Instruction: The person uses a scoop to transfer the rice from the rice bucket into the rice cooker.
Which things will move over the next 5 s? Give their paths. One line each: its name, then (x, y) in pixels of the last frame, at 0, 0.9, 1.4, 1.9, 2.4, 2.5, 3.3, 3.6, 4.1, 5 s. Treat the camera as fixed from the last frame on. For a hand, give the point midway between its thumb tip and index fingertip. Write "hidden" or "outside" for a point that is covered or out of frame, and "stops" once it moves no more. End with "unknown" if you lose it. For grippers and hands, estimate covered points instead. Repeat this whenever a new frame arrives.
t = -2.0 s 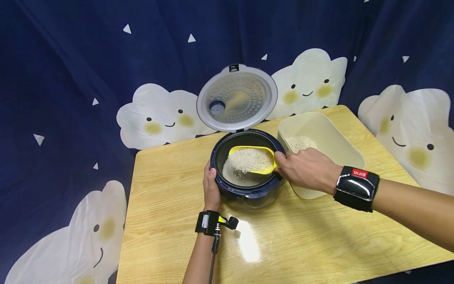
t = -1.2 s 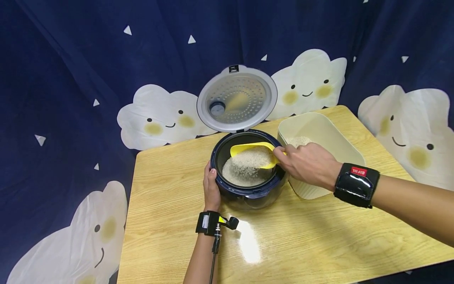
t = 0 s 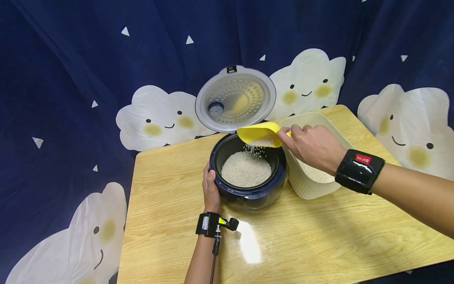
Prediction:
yellow plastic scoop: (265, 135) (264, 132) (269, 136) (286, 138) (311, 139) (316, 139) (330, 158) (333, 163) (334, 172) (321, 176)
right hand: (291, 136) (289, 134) (294, 146) (310, 151) (330, 151) (335, 151) (348, 162) (349, 165) (346, 168) (329, 178)

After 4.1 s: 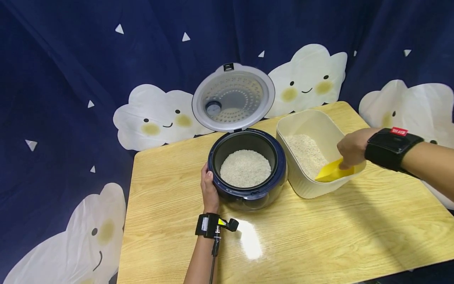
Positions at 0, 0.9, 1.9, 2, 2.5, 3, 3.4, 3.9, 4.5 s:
yellow plastic scoop: (335, 171) (321, 176) (311, 169) (311, 169) (307, 165) (304, 161) stops
right hand: (347, 167) (330, 177) (319, 172) (318, 172) unknown

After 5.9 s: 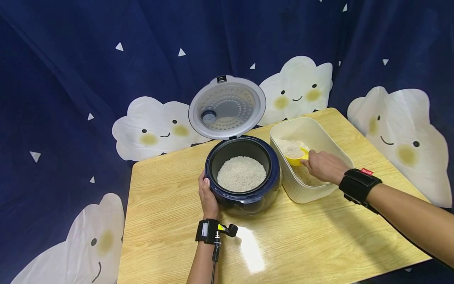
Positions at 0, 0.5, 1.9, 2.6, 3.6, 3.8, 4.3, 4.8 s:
yellow plastic scoop: (297, 156) (300, 150) (312, 145) (288, 150) (253, 159) (253, 158) stops
right hand: (310, 164) (316, 161) (332, 162) (313, 168) (280, 168) (280, 166) (280, 163) (280, 160)

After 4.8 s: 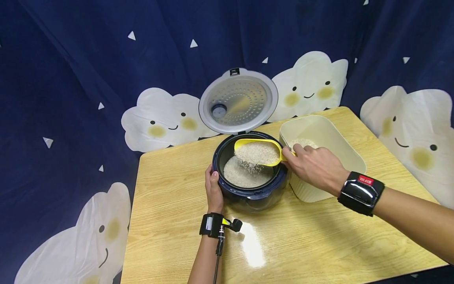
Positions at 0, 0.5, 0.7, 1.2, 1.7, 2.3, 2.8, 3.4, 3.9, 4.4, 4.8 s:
yellow plastic scoop: (264, 152) (266, 149) (266, 148) (266, 142) (265, 139) (261, 137) (262, 140) (286, 136) (317, 139) (328, 150) (331, 162)
right hand: (291, 158) (293, 153) (293, 151) (294, 144) (293, 141) (289, 137) (291, 141) (310, 149) (343, 149) (352, 159) (354, 168)

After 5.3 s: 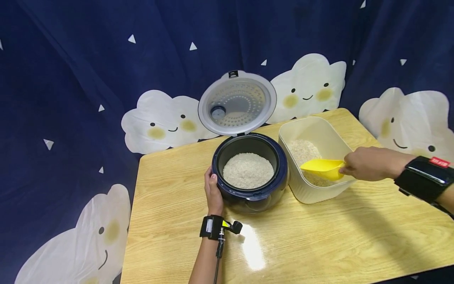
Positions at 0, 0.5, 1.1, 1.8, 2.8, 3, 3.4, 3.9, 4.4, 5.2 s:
yellow plastic scoop: (328, 169) (329, 178) (324, 178) (315, 169) (308, 159) (308, 158) (308, 158) (306, 157) (305, 153) (306, 146)
right hand: (347, 174) (342, 180) (336, 177) (327, 172) (321, 168) (321, 167) (320, 166) (318, 165) (319, 163) (323, 156)

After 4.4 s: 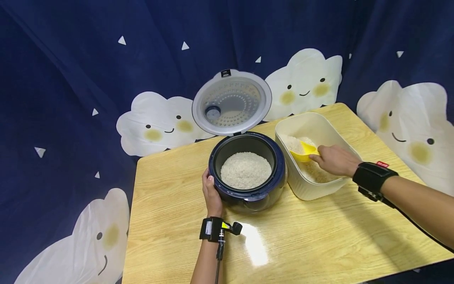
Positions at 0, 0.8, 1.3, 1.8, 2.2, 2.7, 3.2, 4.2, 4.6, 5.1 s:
yellow plastic scoop: (303, 151) (303, 144) (306, 141) (314, 136) (318, 131) (314, 131) (295, 142) (260, 153) (255, 155) (255, 152)
right hand: (317, 160) (321, 154) (326, 154) (332, 150) (337, 147) (334, 147) (320, 159) (286, 160) (282, 160) (281, 155)

